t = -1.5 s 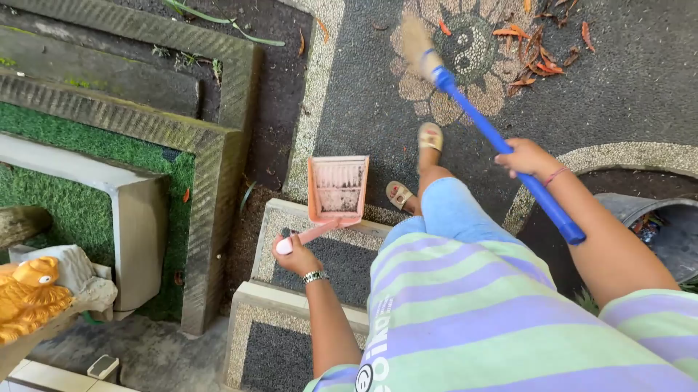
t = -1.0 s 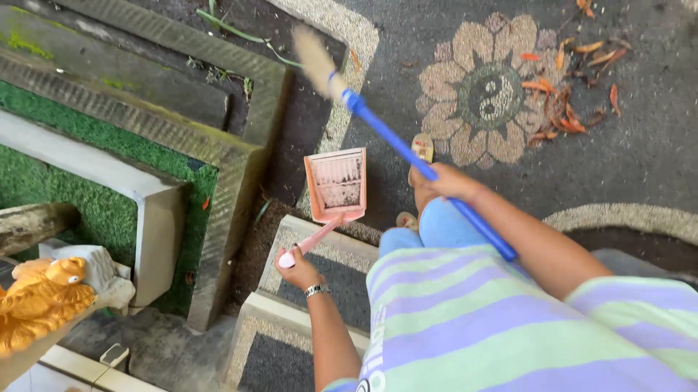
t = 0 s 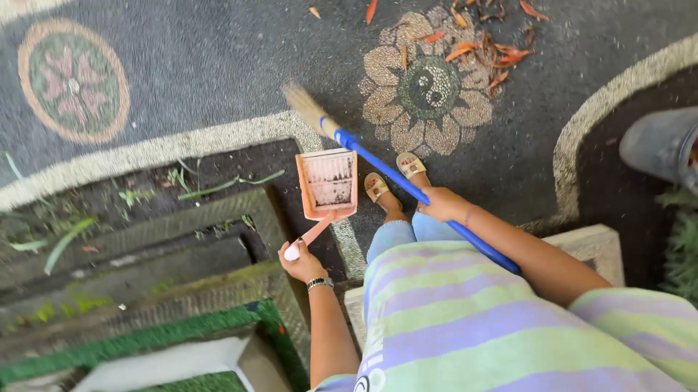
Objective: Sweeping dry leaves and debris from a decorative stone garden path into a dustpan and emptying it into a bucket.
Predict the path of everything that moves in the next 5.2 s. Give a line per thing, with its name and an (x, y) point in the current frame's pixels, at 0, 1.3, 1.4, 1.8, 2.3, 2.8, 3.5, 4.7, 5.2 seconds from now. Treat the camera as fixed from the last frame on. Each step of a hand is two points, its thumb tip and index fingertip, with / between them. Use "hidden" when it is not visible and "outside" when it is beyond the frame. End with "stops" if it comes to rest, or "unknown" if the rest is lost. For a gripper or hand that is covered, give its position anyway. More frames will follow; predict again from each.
straw broom with blue handle: (375, 162) (569, 125) (540, 123) (588, 98) (554, 85) (583, 61) (503, 43) (478, 80) (546, 49)
pink long-handled dustpan: (328, 185) (463, 45) (463, 44) (461, 35) (457, 24) (444, 18) outside (403, 2) (409, 4)
left hand: (298, 240)/(288, 241) (425, 87)/(422, 71) (424, 79)/(422, 66) (408, 70)/(403, 57) (411, 66)/(406, 55) (388, 53)/(380, 46) (370, 38)/(363, 27) (364, 51)/(354, 38) (367, 52)/(358, 39)
right hand: (418, 207)/(419, 195) (564, 212)/(564, 198) (563, 213)/(562, 198) (619, 188)/(617, 173) (577, 167)/(585, 157) (629, 152)/(627, 143) (523, 127)/(530, 112) (505, 162)/(511, 148) (539, 128)/(551, 120)

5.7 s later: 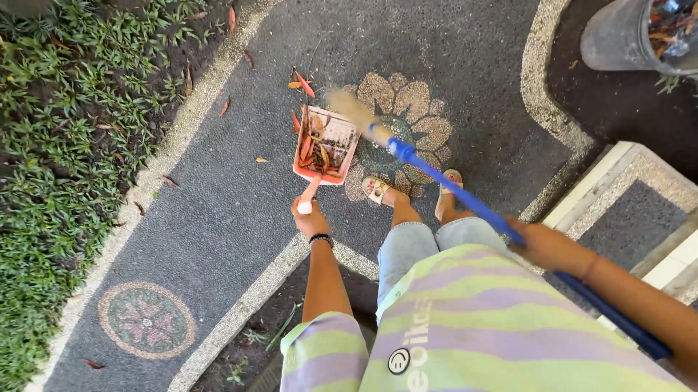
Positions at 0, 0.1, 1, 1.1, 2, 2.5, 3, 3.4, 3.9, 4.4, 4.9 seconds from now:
straw broom with blue handle: (436, 175) (459, 157) (492, 194) (532, 185) outside outside outside outside outside outside outside
pink long-handled dustpan: (326, 146) (329, 146) (366, 146) (386, 135) outside outside outside outside outside outside outside
left hand: (312, 200)/(301, 197) (311, 202)/(300, 199) (334, 201)/(322, 197) (345, 198)/(332, 192) outside outside outside outside outside outside outside
right hand: (513, 251)/(502, 221) (521, 235)/(517, 203) (562, 278)/(550, 248) (596, 278)/(589, 250) outside outside outside outside outside outside outside

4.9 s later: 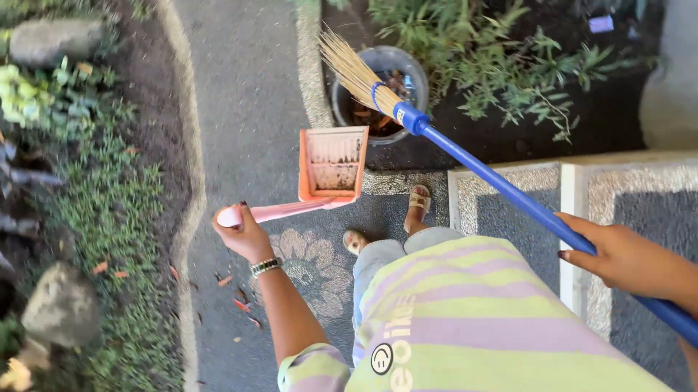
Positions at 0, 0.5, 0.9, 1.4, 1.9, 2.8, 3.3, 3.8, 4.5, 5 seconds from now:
straw broom with blue handle: (449, 147) (319, 239) (309, 310) (275, 277) (237, 208) (189, 287) (245, 369) (223, 336) (242, 381) (250, 371)
pink long-handled dustpan: (333, 167) (284, 282) (296, 367) (284, 381) (239, 354) outside outside outside stops
left hand: (242, 206)/(228, 207) (282, 326)/(271, 332) (307, 388)/outside outside (261, 377)/(254, 384) outside outside outside outside outside
right hand: (558, 258)/(553, 218) (398, 278)/(386, 256) (360, 306)/(358, 301) (310, 271)/(316, 267) (273, 215)/(275, 208) (224, 290)/(224, 281) (270, 370)/(269, 359) (249, 348)/(248, 333) (258, 386)/(255, 375) (266, 369)/(265, 357)

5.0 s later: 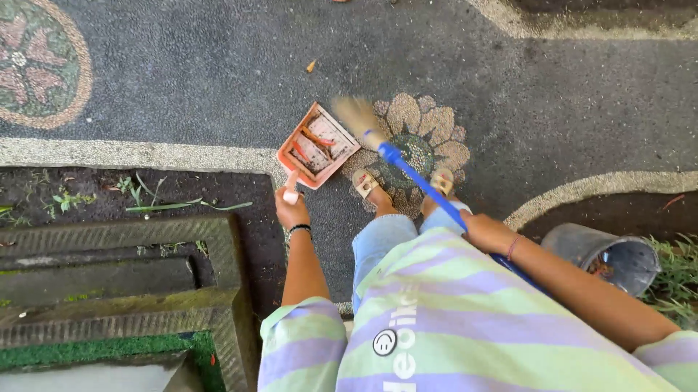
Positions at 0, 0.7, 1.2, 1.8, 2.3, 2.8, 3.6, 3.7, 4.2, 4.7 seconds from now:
straw broom with blue handle: (413, 175) (508, 28) (420, 79) (409, 41) (405, 27) (439, 27) outside outside outside outside
pink long-handled dustpan: (317, 146) (307, 112) (310, 76) (311, 72) (312, 71) (319, 27) outside outside outside outside
left hand: (299, 195)/(284, 188) (283, 168)/(267, 168) (288, 133)/(274, 137) (297, 135)/(280, 138) (301, 133)/(286, 138) (272, 87)/(256, 90) outside outside outside outside
right hand: (470, 233)/(468, 221) (528, 85)/(533, 79) (511, 115)/(496, 92) (491, 76)/(477, 57) (496, 67)/(478, 45) (523, 84)/(509, 61) (449, 64)/(447, 51) (448, 43)/(438, 20) outside outside

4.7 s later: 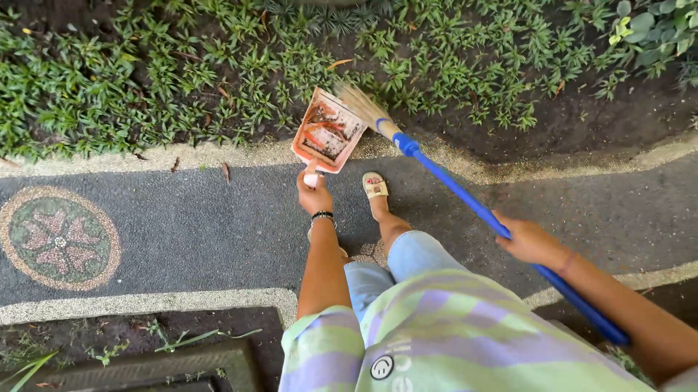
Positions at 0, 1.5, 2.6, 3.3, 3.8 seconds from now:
straw broom with blue handle: (435, 168) (411, 180) (241, 166) (231, 196) (203, 211)
pink long-handled dustpan: (329, 132) (316, 132) (180, 251) (165, 241) (162, 233)
left hand: (319, 174)/(302, 170) (313, 190)/(295, 185) (187, 301)/(178, 305) (177, 283)/(167, 286) (173, 284)/(163, 288)
right hand: (499, 239)/(495, 208) (490, 253)/(482, 219) (288, 204)/(285, 178) (287, 236)/(277, 212) (269, 246)/(260, 214)

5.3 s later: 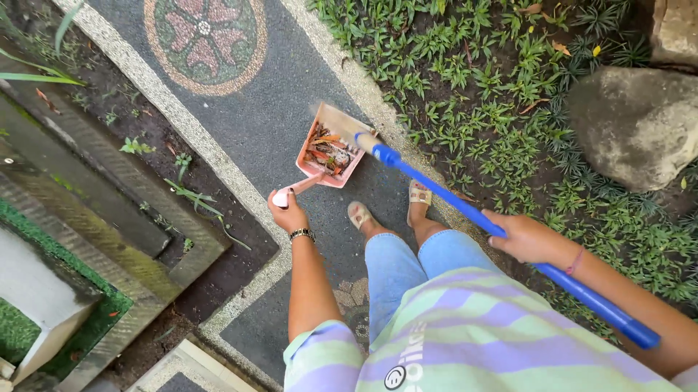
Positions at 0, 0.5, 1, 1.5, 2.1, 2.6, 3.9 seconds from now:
straw broom with blue handle: (419, 177) (393, 124) (392, 142) (427, 103) (436, 93) (421, 128) (562, 139)
pink long-handled dustpan: (334, 148) (304, 113) (294, 102) (329, 58) (339, 51) (336, 55) (412, 105)
left hand: (289, 191)/(275, 189) (274, 155)/(258, 151) (263, 138)/(250, 132) (305, 90)/(291, 82) (322, 79)/(305, 68) (317, 93)/(301, 80) (353, 106)/(342, 93)
right hand: (490, 245)/(481, 212) (425, 192)/(433, 164) (430, 230)/(437, 199) (432, 181)/(447, 156) (450, 178)/(461, 148) (453, 213)/(462, 182) (544, 223)/(563, 202)

